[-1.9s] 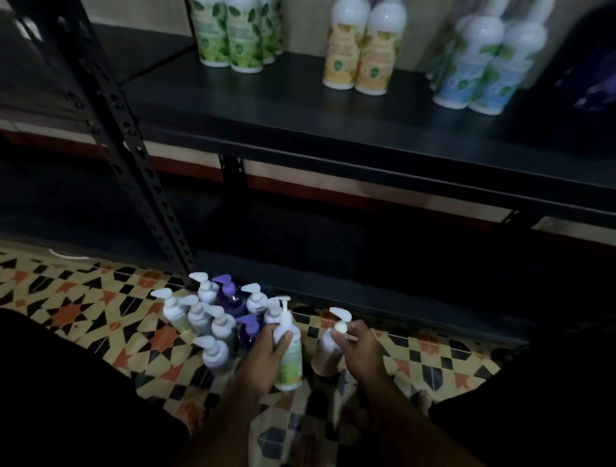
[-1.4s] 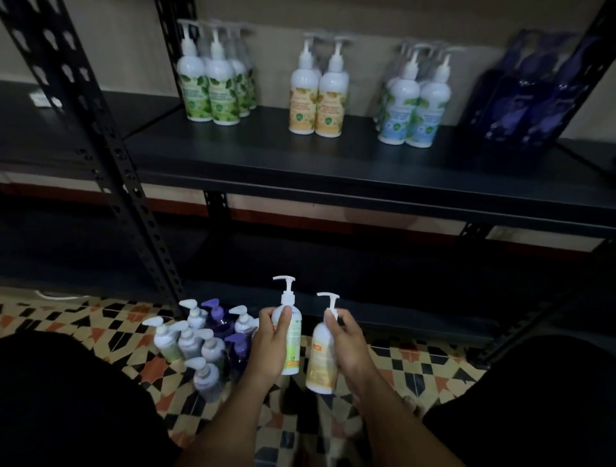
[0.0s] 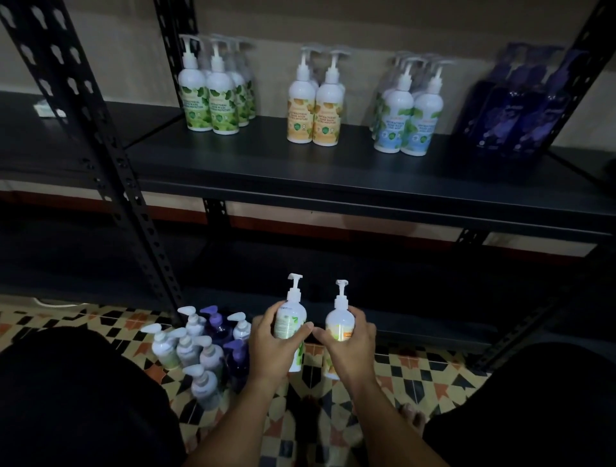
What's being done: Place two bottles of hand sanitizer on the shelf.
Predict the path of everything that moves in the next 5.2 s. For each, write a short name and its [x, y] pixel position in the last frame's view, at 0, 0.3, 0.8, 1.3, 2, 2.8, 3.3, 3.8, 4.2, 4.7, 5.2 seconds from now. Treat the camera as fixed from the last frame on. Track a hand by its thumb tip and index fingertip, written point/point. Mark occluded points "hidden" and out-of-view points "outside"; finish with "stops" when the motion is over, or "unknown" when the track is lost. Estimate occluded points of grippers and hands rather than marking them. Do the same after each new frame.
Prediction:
white pump bottle with green label: [291, 331] [292, 327] [292, 328] [289, 324] [283, 284] [211, 116] [199, 100] [202, 100] [199, 99] [192, 100] [180, 111]
white pump bottle with orange label: [338, 337] [334, 337] [336, 331] [338, 328] [326, 286] [305, 135] [296, 122] [298, 119] [298, 118] [292, 111] [294, 114]
left hand: [312, 324]/[290, 302] [305, 317]/[288, 299] [291, 310]/[289, 298] [304, 318]/[281, 296] [299, 277]/[272, 251] [217, 108]/[193, 78] [199, 86]/[176, 63] [205, 86]/[182, 64] [201, 85]/[179, 63] [204, 86]/[179, 65] [191, 97]/[169, 80]
right hand: [314, 327]/[342, 307] [317, 327]/[346, 317] [324, 316]/[343, 309] [322, 323]/[350, 313] [310, 284]/[333, 261] [282, 134]/[318, 110] [272, 125]/[310, 111] [272, 130]/[307, 120] [273, 137]/[309, 124] [260, 131]/[292, 93] [235, 160]/[233, 153]

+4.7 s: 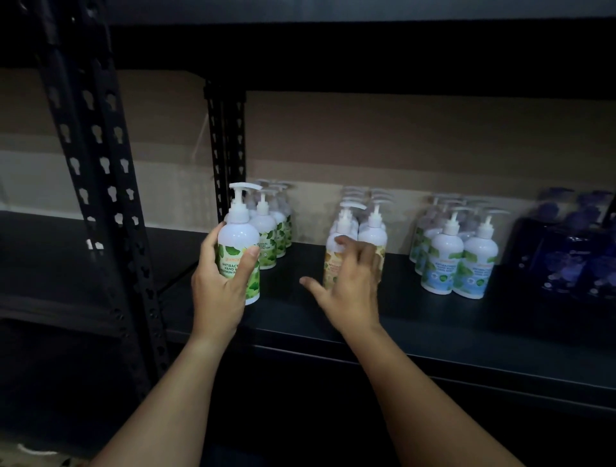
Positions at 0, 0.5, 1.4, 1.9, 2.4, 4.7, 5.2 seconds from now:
white pump bottle with green label: [239, 258] [224, 265] [223, 245] [222, 243] [222, 243] [222, 249] [222, 249]
left hand: [254, 247]/[231, 225] [237, 253]/[218, 236] [226, 256]/[212, 238] [226, 257]/[214, 238] [226, 254]/[211, 233] outside outside
right hand: [303, 279]/[337, 242] [275, 314]/[272, 301] [275, 312]/[272, 298] [275, 311]/[272, 298] [275, 312]/[272, 299] outside outside

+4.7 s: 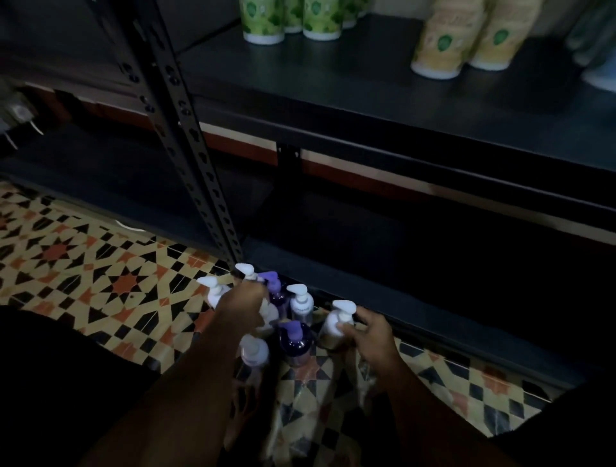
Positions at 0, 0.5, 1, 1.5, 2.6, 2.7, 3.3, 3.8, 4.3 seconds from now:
white pump bottle with green label: [265, 316] [280, 309] [337, 382] [352, 382] [360, 364] [360, 360] [357, 361] [356, 352] [361, 307]
white pump bottle with orange label: [336, 327] [390, 333] [410, 404] [415, 411] [409, 382] [408, 378] [415, 379] [410, 369] [428, 328]
left hand: [264, 308]/[262, 295] [287, 279]/[281, 264] [366, 328]/[350, 334] [383, 380]/[364, 337] [384, 353]/[365, 316] [378, 345]/[366, 313] [397, 364]/[366, 316] [371, 340]/[350, 297] [398, 300]/[365, 251]
right hand: [339, 329]/[338, 311] [408, 307]/[402, 301] [414, 347]/[412, 360] [384, 389]/[415, 374] [389, 368]/[427, 355] [394, 363]/[422, 352] [381, 374]/[424, 341] [397, 363]/[428, 332] [408, 325]/[461, 283]

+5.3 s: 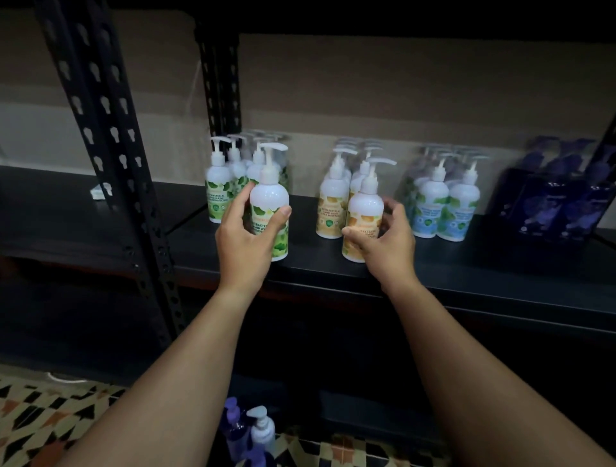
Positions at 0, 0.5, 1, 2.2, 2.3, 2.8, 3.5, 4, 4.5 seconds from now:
white pump bottle with green label: [269, 218] [264, 206] [270, 205] [250, 217] [250, 214] [247, 203] [248, 199] [247, 197] [248, 203]
white pump bottle with orange label: [363, 224] [362, 212] stops
left hand: [285, 207]/[255, 184] [280, 190]/[248, 173] [287, 189]/[256, 172] [271, 207]/[241, 184] [273, 207]/[243, 182] [267, 199]/[236, 176] [263, 196]/[235, 173] [268, 199]/[233, 165] [255, 260]/[207, 227]
right hand: [342, 233]/[375, 201] [341, 236]/[369, 193] [340, 234]/[370, 206] [296, 265]/[291, 248] [296, 266]/[291, 248] [297, 264]/[291, 247] [296, 263]/[290, 246] [295, 263]/[290, 245] [306, 283]/[303, 275]

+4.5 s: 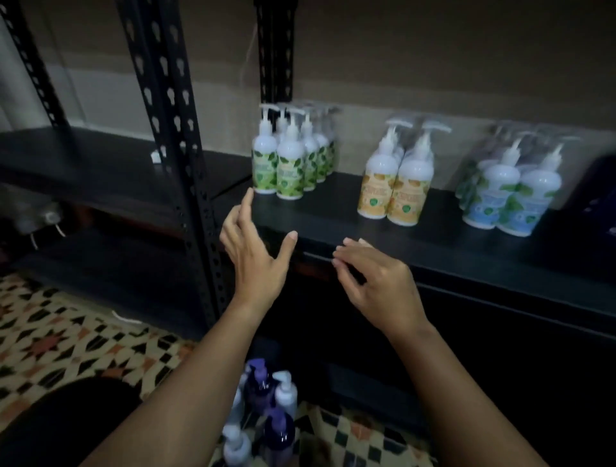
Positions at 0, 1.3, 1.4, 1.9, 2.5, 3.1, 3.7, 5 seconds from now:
purple pump bottle: [260, 389] [260, 382] [260, 382] [272, 372] [325, 421] outside [396, 462] [390, 453]
white pump bottle with blue label: [286, 397] [282, 396] [282, 397] [301, 380] [377, 422] outside outside outside
left hand: [293, 231]/[249, 193] [257, 392]/[257, 374] [259, 390]/[259, 376] [276, 363]/[274, 347] [331, 352]/[331, 369] [428, 459]/[395, 417] [410, 407]/[407, 402] [384, 388]/[392, 389]
right hand: [342, 260]/[339, 252] [282, 395]/[291, 388] [282, 397]/[291, 389] [303, 374]/[309, 361] [386, 382]/[381, 373] [425, 429]/[438, 444] [438, 436]/[455, 426] [451, 438]/[454, 426]

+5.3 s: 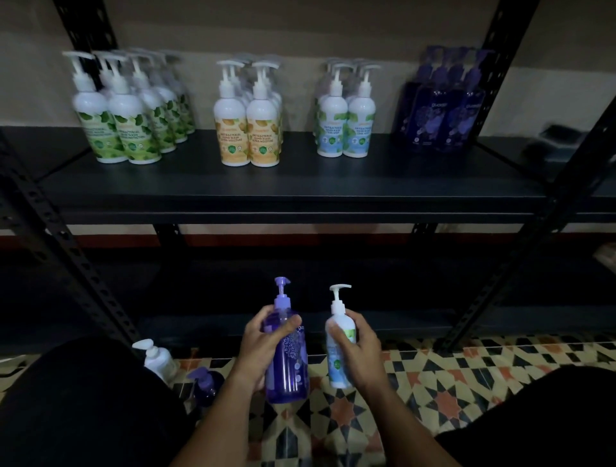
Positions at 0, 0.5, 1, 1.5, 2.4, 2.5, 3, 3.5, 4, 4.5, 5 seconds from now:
purple pump bottle: [286, 354] [295, 351] [286, 354] [296, 309] [285, 152] [286, 149] [294, 139] [296, 139] [317, 136] [389, 139] [417, 139]
white pump bottle with blue label: [341, 350] [340, 345] [343, 343] [346, 301] [336, 132] [336, 134] [335, 123] [336, 122] [342, 120] stops
left hand: [299, 321]/[292, 312] [293, 316]/[295, 308] [294, 316]/[289, 312] [312, 282]/[298, 262] [302, 110]/[289, 110] [297, 103]/[289, 107] [303, 92]/[295, 98] [311, 95]/[299, 98] [330, 91]/[322, 92] [418, 114]/[401, 89] [445, 126]/[417, 89]
right hand: [329, 326]/[335, 313] [324, 335]/[346, 315] [331, 330]/[345, 308] [322, 301]/[346, 271] [314, 138]/[346, 110] [313, 143]/[351, 116] [314, 142]/[346, 133] [319, 144]/[345, 136] [335, 161]/[365, 140] [402, 171]/[418, 164] [433, 170]/[452, 161]

